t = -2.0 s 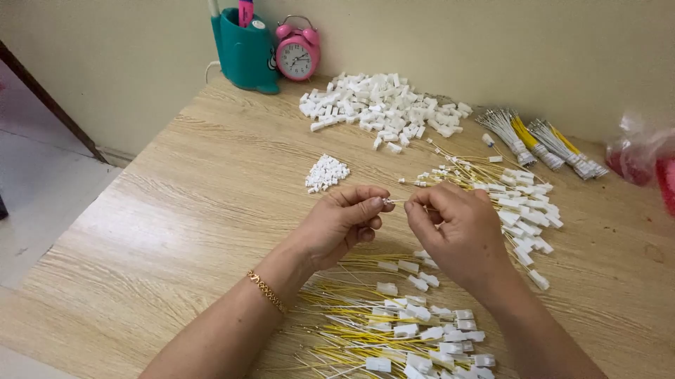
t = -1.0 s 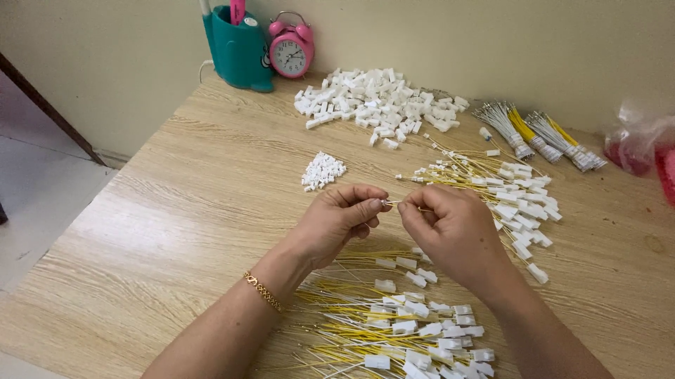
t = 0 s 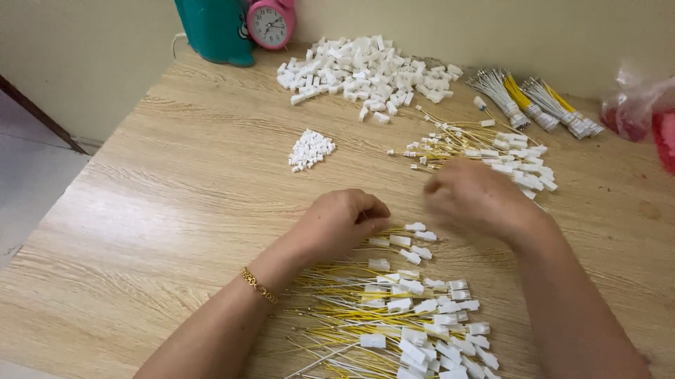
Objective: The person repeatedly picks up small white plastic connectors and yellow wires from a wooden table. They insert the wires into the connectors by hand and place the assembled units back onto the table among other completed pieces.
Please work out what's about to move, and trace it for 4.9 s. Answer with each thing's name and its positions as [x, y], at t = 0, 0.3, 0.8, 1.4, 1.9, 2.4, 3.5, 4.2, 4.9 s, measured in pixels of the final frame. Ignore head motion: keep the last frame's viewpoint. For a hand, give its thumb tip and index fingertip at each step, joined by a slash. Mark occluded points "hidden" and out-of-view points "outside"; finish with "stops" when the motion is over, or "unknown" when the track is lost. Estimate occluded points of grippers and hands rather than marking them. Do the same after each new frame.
yellow and white wire pair with white plug: [397, 228] [397, 233] [398, 228] [401, 194] [379, 194] [379, 190] [374, 194] [382, 199] [381, 193]
left hand: [386, 228]/[387, 218] [377, 218]/[383, 209] [380, 205]/[385, 203] [369, 191]/[360, 206] [373, 202]/[372, 203] [370, 186]/[367, 185] [297, 172]/[294, 166] [366, 181]/[363, 179] [368, 187]/[370, 180]
right hand: [430, 212]/[425, 202] [413, 241]/[409, 235] [416, 236]/[412, 231] [436, 202]/[431, 196] [382, 199]/[377, 197] [388, 193]/[389, 203] [382, 195]/[382, 205] [391, 200]/[393, 210] [391, 198]/[387, 209]

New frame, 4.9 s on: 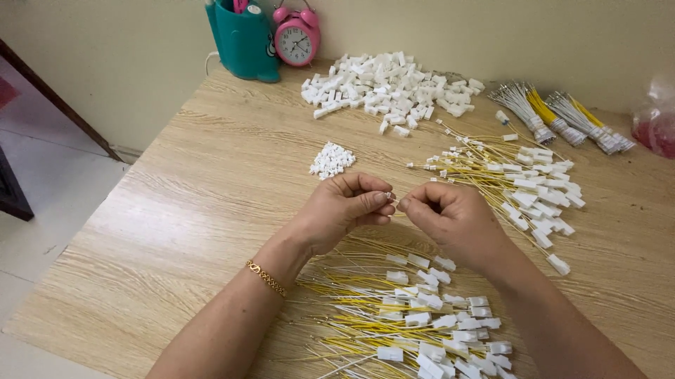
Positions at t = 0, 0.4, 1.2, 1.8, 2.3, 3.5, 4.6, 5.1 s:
yellow and white wire pair with white plug: [398, 203] [406, 199] [413, 204] [415, 206] [419, 211] [400, 196] [408, 200] [408, 199]
small white connector: [390, 196] [391, 197] [393, 203] [393, 204] [396, 209] [388, 189] [394, 198] [396, 198]
left hand: [385, 197]/[387, 190] [388, 200]/[390, 193] [389, 203]/[392, 197] [388, 204]/[391, 198] [392, 209]/[394, 202] [381, 190]/[383, 184] [390, 200]/[392, 192] [391, 199]/[393, 191]
right hand: [408, 208]/[403, 219] [410, 207]/[407, 219] [410, 207]/[412, 223] [411, 207]/[416, 222] [408, 210]/[411, 223] [399, 223]/[394, 223] [408, 202]/[412, 208] [407, 198]/[410, 206]

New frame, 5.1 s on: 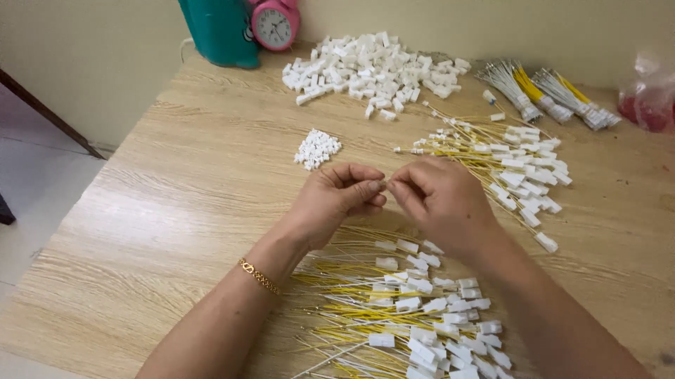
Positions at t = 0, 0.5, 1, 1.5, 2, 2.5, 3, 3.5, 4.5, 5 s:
yellow and white wire pair with white plug: [388, 184] [430, 169] stops
small white connector: [383, 184] [404, 165] stops
yellow and white wire pair with white plug: [399, 236] [399, 236] [403, 217] [392, 188] [385, 172] [372, 190] [378, 183] stops
left hand: [377, 186]/[378, 177] [379, 210]/[388, 195] [382, 201]/[388, 194] [381, 188]/[386, 193] [348, 175]/[349, 182] [370, 196]/[372, 193] [310, 164]/[312, 153] [313, 169]/[311, 157] [323, 167]/[322, 164] [302, 156]/[305, 150]
right hand: [392, 184]/[396, 192] [426, 229]/[429, 221] [422, 226]/[430, 225] [402, 188]/[401, 178] [436, 185]/[432, 176] [380, 197]/[374, 197] [388, 191]/[386, 188] [385, 197]/[383, 197] stops

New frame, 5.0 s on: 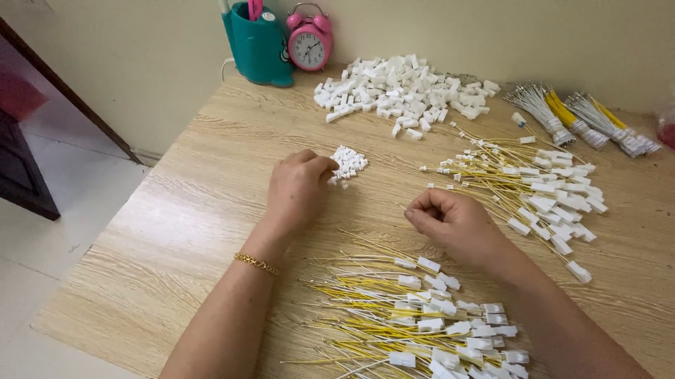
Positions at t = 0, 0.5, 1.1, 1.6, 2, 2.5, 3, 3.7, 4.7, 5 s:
yellow and white wire pair with white plug: [404, 208] [403, 212] [408, 212] [413, 208] [416, 206] [417, 204] [418, 207] [418, 212] [410, 207] [415, 204]
small white connector: hidden [353, 175] [375, 186] [399, 197] [401, 199] [402, 202] [403, 204] [407, 207] [399, 198] [403, 201]
left hand: [329, 174]/[333, 169] [344, 188]/[347, 184] [382, 198]/[384, 186] [398, 200]/[399, 189] [397, 200]/[403, 190] [397, 203]/[405, 194] [398, 203]/[405, 197] [402, 206]/[406, 202] [394, 197]/[399, 194] [397, 199]/[403, 197]
right hand: [415, 219]/[412, 221] [412, 222]/[410, 224] [415, 220]/[415, 220] [419, 214]/[420, 215] [424, 213]/[424, 213] [428, 210]/[424, 214] [432, 211]/[425, 215] [429, 213]/[427, 220] [414, 221]/[411, 225] [421, 207]/[425, 212]

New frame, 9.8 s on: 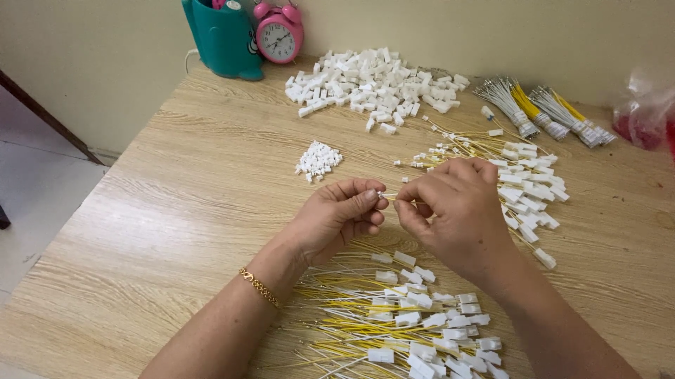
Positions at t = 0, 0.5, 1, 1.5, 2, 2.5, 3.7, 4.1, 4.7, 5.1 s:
yellow and white wire pair with white plug: [392, 196] [392, 198] [393, 197] [389, 181] [394, 191] [390, 177] [411, 188] [411, 188] [405, 175] [439, 155]
small white connector: [381, 194] [381, 196] [383, 195] [383, 183] [388, 192] [386, 180] [366, 172] [366, 172] [365, 172] [412, 154]
yellow and white wire pair with white plug: [389, 253] [389, 253] [389, 253] [389, 253] hidden hidden [387, 239] [387, 203] [358, 174] [362, 165]
left hand: [374, 192]/[382, 190] [376, 194]/[382, 190] [376, 194]/[380, 191] [378, 184]/[382, 180] [381, 193]/[385, 189] [381, 181]/[386, 177] [356, 200]/[367, 189] [359, 187]/[367, 194] [345, 192]/[349, 195] [344, 188]/[353, 193]
right hand: [404, 198]/[403, 206] [404, 200]/[405, 209] [400, 196]/[401, 205] [395, 183]/[396, 191] [400, 189]/[402, 198] [394, 178]/[397, 184] [398, 256]/[399, 242] [410, 223]/[407, 211] [395, 203]/[391, 187] [448, 181]/[441, 170]

